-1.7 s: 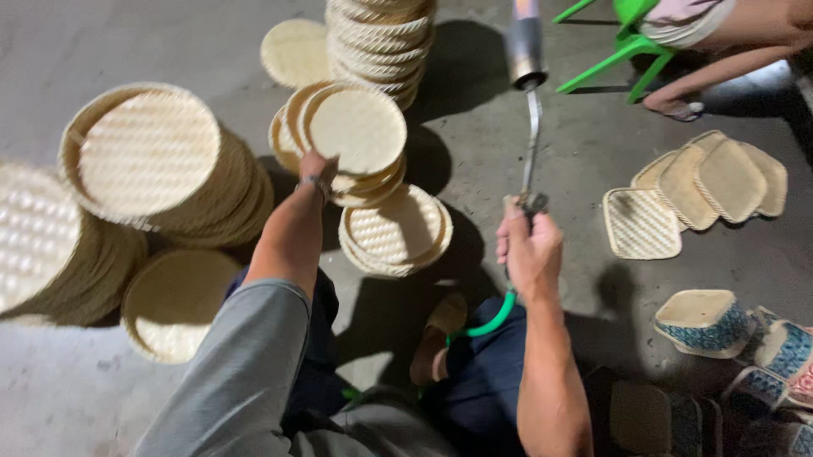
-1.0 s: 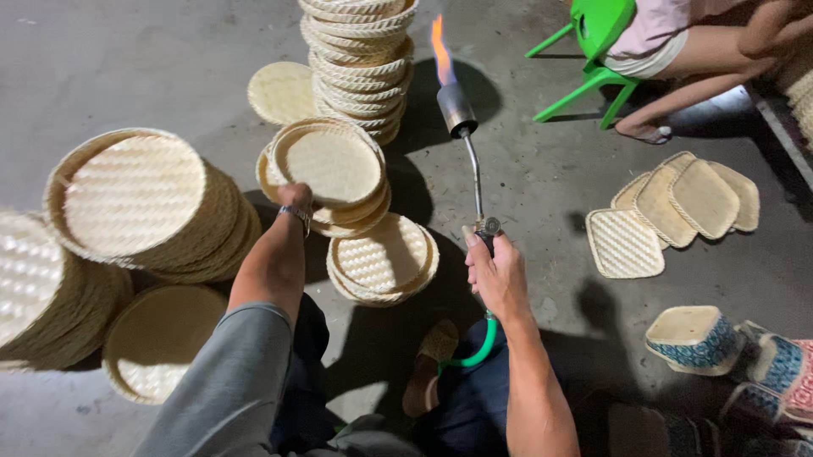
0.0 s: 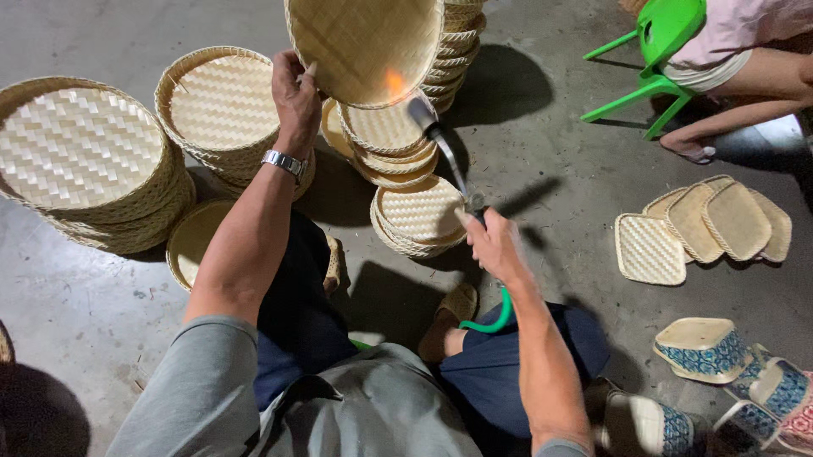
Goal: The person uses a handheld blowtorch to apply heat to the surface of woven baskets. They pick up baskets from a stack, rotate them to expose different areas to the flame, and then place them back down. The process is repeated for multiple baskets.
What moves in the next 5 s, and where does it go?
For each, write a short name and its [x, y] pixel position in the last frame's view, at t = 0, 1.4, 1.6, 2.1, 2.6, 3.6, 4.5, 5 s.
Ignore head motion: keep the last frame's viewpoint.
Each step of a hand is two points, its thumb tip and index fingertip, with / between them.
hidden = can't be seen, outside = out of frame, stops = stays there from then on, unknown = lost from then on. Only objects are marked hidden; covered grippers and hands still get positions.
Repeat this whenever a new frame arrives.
blowtorch with green hose: [459, 180] [487, 166] [490, 164] [490, 167] [487, 168] [465, 154] [456, 192] [451, 165]
round woven bamboo basket: [365, 36] [368, 62] [367, 67] [370, 82] [372, 103] [371, 123] [371, 65] [383, 59]
left hand: [312, 65]/[307, 58] [307, 82]/[303, 72] [300, 93]/[306, 78] [303, 104]/[313, 79] [309, 94]/[315, 86] [324, 101]/[333, 88] [316, 78]/[316, 73] [324, 83]/[322, 78]
right hand: [461, 214]/[473, 232] [482, 191]/[493, 213] [486, 191]/[493, 210] [488, 190]/[496, 212] [483, 188]/[492, 209] [468, 185]/[472, 203] [456, 224]/[461, 237] [452, 202]/[456, 213]

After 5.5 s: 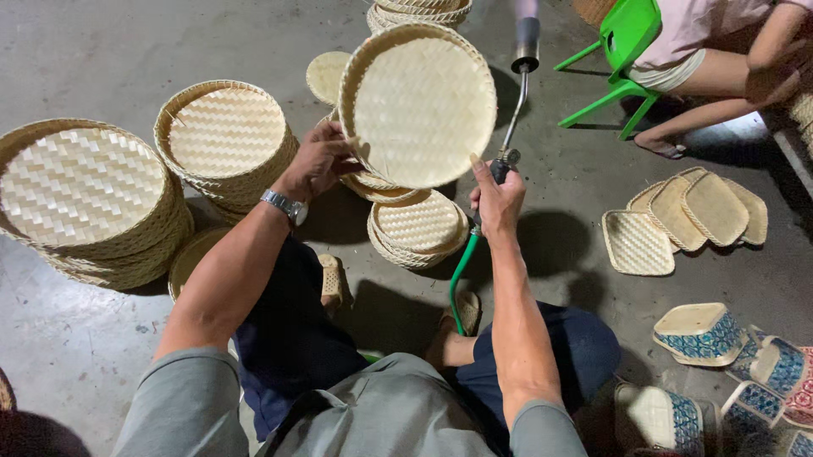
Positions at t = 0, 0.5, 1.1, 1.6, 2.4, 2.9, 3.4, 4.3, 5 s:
blowtorch with green hose: [511, 131] [505, 146] [491, 167] [447, 209] [435, 209] [458, 185] [470, 177] [468, 182] [468, 201]
round woven bamboo basket: [417, 105] [423, 201] [418, 169] [352, 88] [341, 81] [338, 83] [343, 96] [356, 130] [360, 145]
left hand: [351, 140]/[347, 134] [369, 159]/[374, 126] [359, 152]/[363, 142] [298, 111]/[294, 95] [290, 110]/[285, 88] [287, 110]/[281, 91] [287, 115]/[289, 94] [297, 122]/[300, 106] [318, 118]/[333, 100]
right hand: [477, 161]/[483, 171] [485, 195]/[498, 195] [489, 201]/[491, 233] [454, 240]/[455, 254] [445, 242]/[451, 248] [459, 216]/[469, 234] [470, 207]/[477, 226] [469, 204]/[478, 225] [479, 234]/[487, 254]

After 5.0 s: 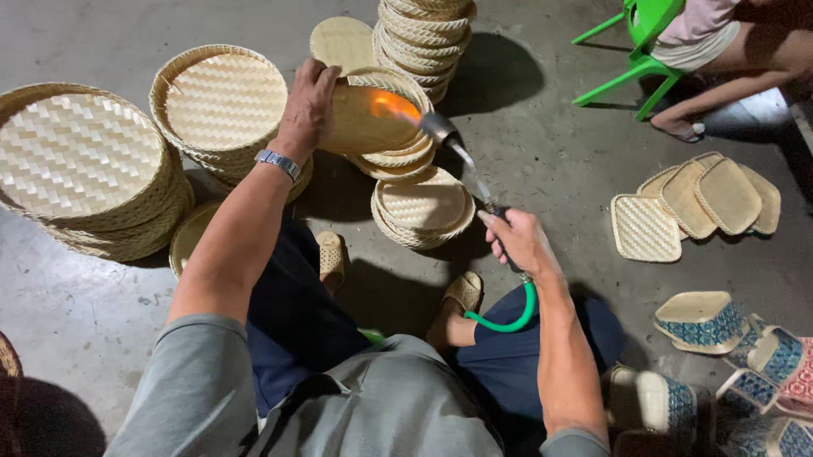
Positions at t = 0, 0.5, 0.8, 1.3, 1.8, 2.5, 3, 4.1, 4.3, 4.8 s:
blowtorch with green hose: [476, 182] [469, 191] [446, 184] [454, 170] [440, 166] [426, 189] [447, 181] [488, 161] [468, 192] [468, 140]
round woven bamboo basket: [366, 119] [339, 114] [345, 127] [355, 123] [376, 110] [356, 75] [347, 67] [351, 75] [352, 70] [368, 84]
left hand: [323, 89]/[339, 70] [339, 90]/[347, 72] [344, 101]/[340, 84] [334, 94]/[340, 95] [328, 84]/[337, 85] [290, 69]/[300, 62] [270, 54]/[283, 52] [272, 61]/[278, 62] [274, 63]/[280, 57] [299, 61]/[307, 64]
right hand: [486, 216]/[492, 236] [480, 228]/[486, 247] [456, 217]/[465, 236] [458, 199]/[464, 216] [451, 209]/[453, 223] [441, 226]/[443, 238] [458, 223]/[458, 235] [495, 201]/[497, 220] [479, 221]/[485, 240] [479, 176]/[482, 198]

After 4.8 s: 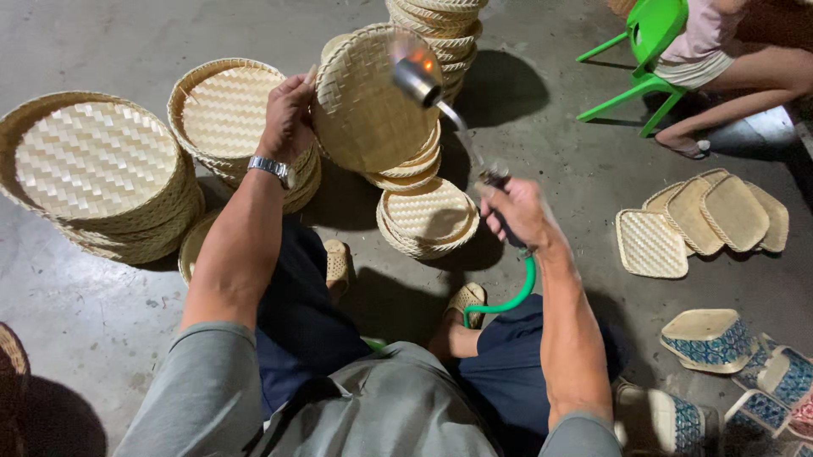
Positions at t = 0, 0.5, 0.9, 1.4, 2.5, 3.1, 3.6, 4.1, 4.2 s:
blowtorch with green hose: [473, 152] [494, 144] [435, 172] [475, 146] [531, 158] [556, 168] [553, 173] [550, 172] [545, 174]
round woven bamboo basket: [376, 98] [378, 97] [367, 79] [366, 80] [140, 330] [206, 261] [205, 247] stops
left hand: [311, 74]/[318, 78] [317, 75]/[328, 77] [307, 74]/[315, 68] [303, 73]/[311, 70] [244, 323]/[240, 324] [299, 288]/[299, 279] [292, 302]/[293, 296] [314, 139]/[317, 127] [355, 134]/[349, 126]
right hand: [482, 188]/[486, 209] [497, 177]/[501, 197] [456, 211]/[463, 225] [479, 181]/[486, 201] [528, 191]/[533, 206] [554, 206]/[560, 221] [550, 209]/[554, 223] [538, 207]/[539, 222] [534, 211]/[533, 225]

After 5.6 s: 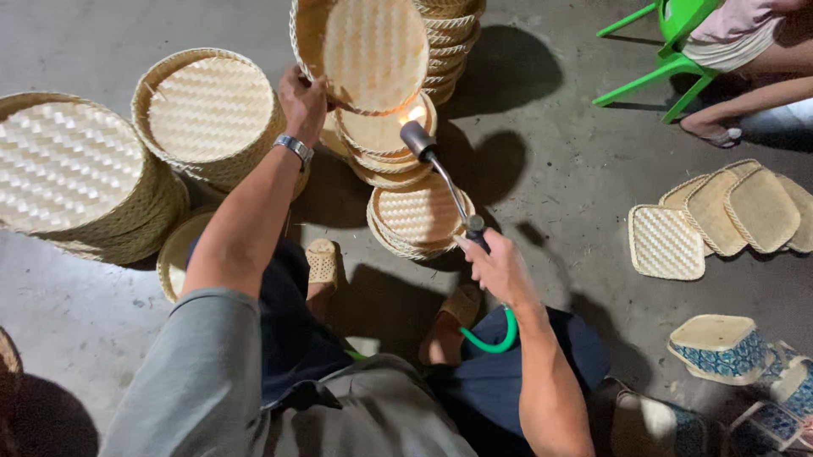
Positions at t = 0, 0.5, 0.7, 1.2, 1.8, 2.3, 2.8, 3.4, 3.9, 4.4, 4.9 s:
blowtorch with green hose: [457, 201] [437, 203] [434, 191] [470, 176] [489, 174] [498, 150] [457, 117] [473, 148] [440, 157] [442, 123] [541, 97]
round woven bamboo basket: [360, 44] [354, 53] [366, 55] [365, 53] [366, 67] [368, 79] [381, 99] [377, 74] [369, 52] [388, 55] [436, 79]
left hand: [323, 74]/[315, 64] [302, 75]/[284, 50] [310, 77]/[296, 53] [314, 76]/[297, 51] [311, 79]/[300, 53] [311, 82]/[305, 57] [328, 88]/[327, 66] [323, 81]/[316, 58] [316, 75]/[308, 59] [334, 81]/[325, 71] [375, 135]/[371, 120]
right hand: [461, 240]/[470, 254] [447, 241]/[451, 248] [440, 234]/[449, 245] [473, 221]/[477, 235] [489, 202]/[499, 224] [501, 182]/[507, 205] [461, 153]/[473, 179] [473, 184]/[483, 203] [447, 192]/[459, 211] [449, 171]/[462, 188] [493, 130]/[504, 144]

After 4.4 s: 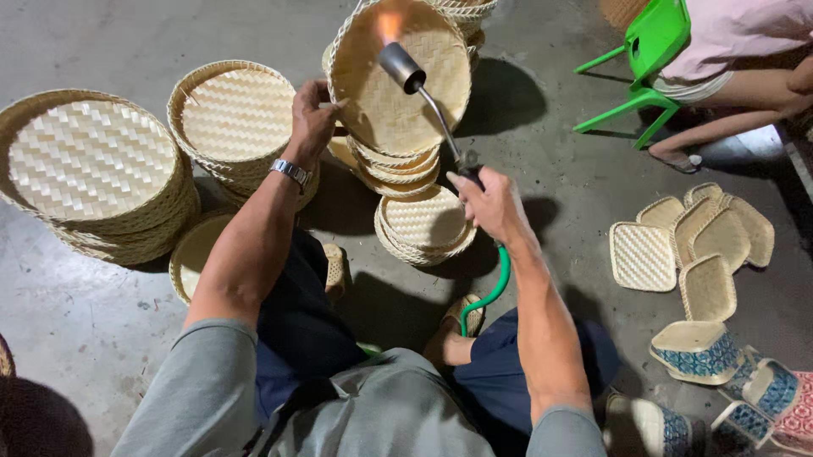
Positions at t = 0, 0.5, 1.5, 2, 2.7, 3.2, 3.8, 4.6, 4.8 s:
blowtorch with green hose: [450, 137] [538, 116] [450, 182] [459, 193] [471, 180] [481, 150] [465, 133] [528, 200] [519, 205]
round woven bamboo basket: [399, 76] [446, 98] [407, 126] [365, 87] [360, 80] [369, 80] [382, 101] [365, 155] [378, 145]
left hand: [345, 99]/[337, 89] [384, 147]/[380, 135] [349, 101]/[352, 94] [306, 75]/[301, 54] [295, 69]/[290, 57] [303, 70]/[302, 64] [325, 81]/[306, 51] [367, 164]/[370, 157] [370, 145]/[365, 136]
right hand: [456, 180]/[466, 197] [496, 144]/[505, 158] [464, 222]/[470, 241] [462, 229]/[463, 242] [477, 211]/[482, 240] [484, 180]/[487, 211] [469, 174]/[471, 196] [523, 221]/[518, 246] [515, 228]/[511, 252]

